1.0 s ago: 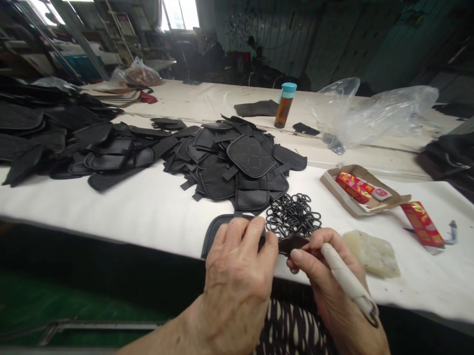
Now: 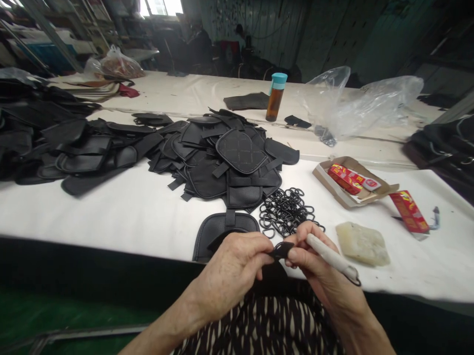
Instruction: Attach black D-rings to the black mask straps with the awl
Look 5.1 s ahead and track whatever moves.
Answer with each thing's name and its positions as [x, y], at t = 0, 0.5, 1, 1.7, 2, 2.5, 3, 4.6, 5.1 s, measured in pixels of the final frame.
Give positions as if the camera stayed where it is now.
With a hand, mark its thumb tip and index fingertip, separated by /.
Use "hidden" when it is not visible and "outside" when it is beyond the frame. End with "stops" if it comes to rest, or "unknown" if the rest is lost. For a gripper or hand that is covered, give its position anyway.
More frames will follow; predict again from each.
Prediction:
white-handled awl: [330, 256] [310, 275] [298, 272] [298, 278] [297, 280] [315, 272] [303, 259] [266, 317] [282, 290]
black mask panel with strap: [273, 276] [266, 282] [256, 282] [255, 283] [253, 284] [262, 277] [266, 270] [261, 249] [256, 241]
black D-ring: [277, 250] [281, 235] [279, 230] [277, 232] [276, 232] [276, 233] [268, 243] [255, 267] hidden
left hand: [268, 255]/[281, 272] [270, 249]/[273, 255] [268, 247]/[267, 253] [267, 249]/[266, 256] [266, 250]/[264, 257] [266, 245]/[268, 254] [267, 242]/[272, 251] [264, 244]/[271, 257] [262, 242]/[271, 256]
right hand: [291, 250]/[302, 243] [294, 245]/[301, 246] [293, 249]/[287, 242] [292, 254]/[288, 244] [293, 258]/[286, 248] [289, 241]/[298, 244] [275, 241]/[286, 238] [266, 298]/[249, 307] [273, 262]/[274, 261]

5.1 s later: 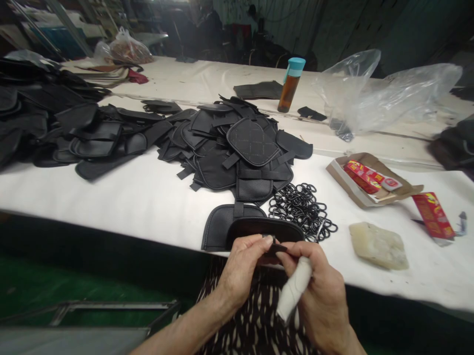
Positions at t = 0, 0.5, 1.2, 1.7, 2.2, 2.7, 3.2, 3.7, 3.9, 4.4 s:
white-handled awl: [294, 286] [287, 270] [287, 268] [312, 263] [305, 256] [305, 257] [305, 260] [305, 255] [305, 254] [343, 254]
black mask panel with strap: [267, 235] [266, 236] [265, 236] [268, 241] [267, 247] [268, 246] [268, 247] [266, 244] [267, 243] [268, 238]
black D-ring: hidden hidden hidden [269, 262] [262, 270] [262, 264] [259, 263] [259, 264] [259, 263] [261, 256]
right hand: [285, 257]/[286, 256] [280, 253]/[283, 254] [279, 250]/[284, 253] [295, 243]/[304, 239] [284, 235]/[296, 239] [285, 235]/[295, 239] [284, 238]/[294, 242] [282, 234]/[292, 237] [281, 233]/[292, 236] [310, 234]/[324, 233]

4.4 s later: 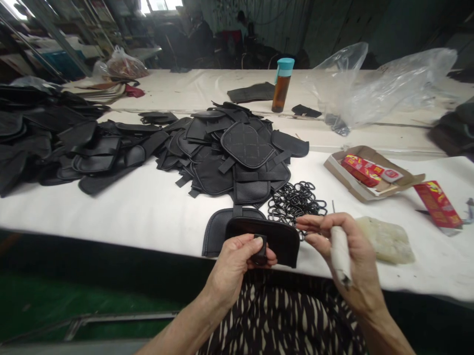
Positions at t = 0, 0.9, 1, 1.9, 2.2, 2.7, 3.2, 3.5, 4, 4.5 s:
white-handled awl: [340, 252] outside outside [471, 290] [358, 255] [329, 250] [323, 253] [355, 272] [381, 286] hidden
black mask panel with strap: [265, 241] [262, 219] [262, 220] [268, 226] [266, 228] [265, 228] [264, 227] [264, 228] [264, 228] [217, 195]
black D-ring: [259, 259] [264, 237] [264, 239] [270, 245] [267, 247] [267, 248] [264, 246] [261, 245] [260, 248] [218, 215]
left hand: [264, 237]/[271, 253] [265, 224]/[268, 227] [265, 225]/[267, 225] [271, 228]/[275, 232] [270, 232]/[276, 235] [268, 233]/[276, 236] [265, 229]/[274, 237] [265, 227]/[272, 238] [263, 227]/[270, 239] [214, 204]/[222, 200]
right hand: [306, 234]/[320, 232] [436, 246]/[441, 265] [429, 244]/[433, 263] [411, 255]/[411, 273] [320, 236]/[320, 251] [297, 235]/[300, 244] [291, 241]/[293, 247] [311, 252]/[314, 258] [330, 260]/[334, 268] unknown

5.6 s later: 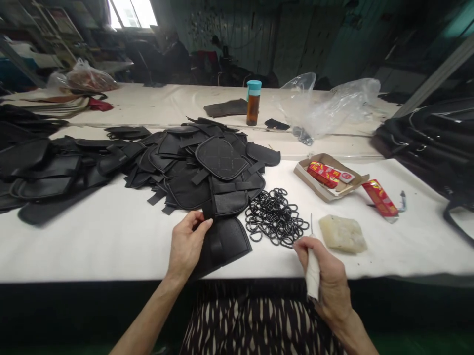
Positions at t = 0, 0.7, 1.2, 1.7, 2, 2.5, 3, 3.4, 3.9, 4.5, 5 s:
white-handled awl: [313, 271] [291, 251] [300, 241] [275, 247] [263, 255] [262, 257] [257, 268] [257, 262] [267, 253] [269, 249] [239, 333]
black mask panel with strap: [221, 245] [253, 260] [254, 262] [252, 269] [252, 273] [247, 274] [244, 274] [244, 272] [248, 272] [240, 250] [241, 253]
black D-ring: hidden hidden [299, 223] [264, 223] [253, 224] [249, 231] [244, 237] [245, 237] [248, 238] [245, 230] hidden
left hand: [211, 219]/[207, 225] [247, 232]/[248, 235] [246, 232]/[250, 235] [252, 239]/[254, 246] [251, 240]/[255, 249] [249, 242]/[254, 249] [247, 243]/[250, 226] [246, 241]/[247, 222] [243, 241]/[246, 237] [230, 242]/[242, 268] [239, 250]/[243, 258]
right hand: [298, 248]/[296, 245] [291, 235]/[284, 231] [310, 231]/[297, 225] [272, 230]/[269, 225] [267, 236]/[256, 236] [259, 244]/[252, 246] [259, 251]/[248, 254] [260, 245]/[250, 248] [255, 238]/[261, 236] [248, 231]/[259, 231] [240, 293]/[229, 313]

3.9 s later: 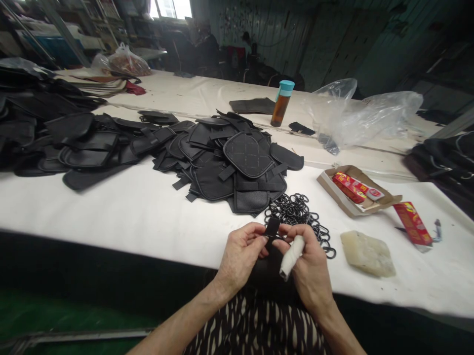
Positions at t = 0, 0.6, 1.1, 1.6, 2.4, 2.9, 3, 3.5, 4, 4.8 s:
white-handled awl: [292, 256] [299, 252] [266, 329] [274, 275] [273, 269] [272, 266] [271, 266] [283, 284] [269, 290] [377, 304]
black mask panel with strap: [268, 271] [264, 248] [262, 252] [259, 243] [256, 242] [256, 242] [256, 242] [257, 241] stops
black D-ring: [272, 238] [273, 229] hidden hidden hidden hidden hidden hidden hidden [259, 260]
left hand: [268, 239]/[270, 236] [255, 237]/[265, 265] [264, 247]/[267, 256] [263, 241]/[269, 251] [265, 247]/[270, 262] [265, 246]/[269, 260] [265, 246]/[269, 261] [262, 240]/[269, 256] [261, 241]/[265, 256] [261, 237]/[266, 247]
right hand: [279, 239]/[286, 238] [277, 230]/[288, 233] [267, 290]/[255, 307] [269, 256]/[272, 258] [272, 253]/[275, 257] [272, 253]/[274, 256] [271, 253]/[274, 255] [275, 258]/[275, 258] [273, 264]/[265, 263] [331, 279]/[331, 267]

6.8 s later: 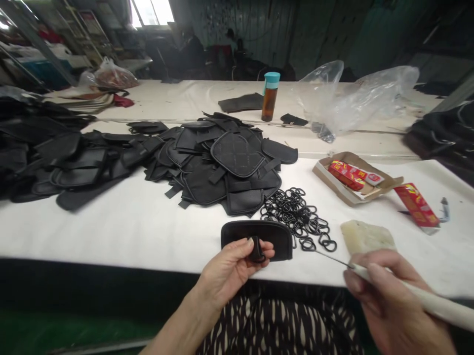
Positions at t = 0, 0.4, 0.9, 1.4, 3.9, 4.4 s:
white-handled awl: hidden [327, 273] [311, 268] [327, 307] [324, 303] hidden
black mask panel with strap: [257, 240] [256, 240] [256, 239] [254, 240] [76, 167] [76, 167]
left hand: [257, 242]/[267, 244] [257, 244]/[267, 246] [255, 243]/[266, 245] [254, 239]/[262, 248] [254, 222]/[261, 207] [242, 214]/[248, 208]

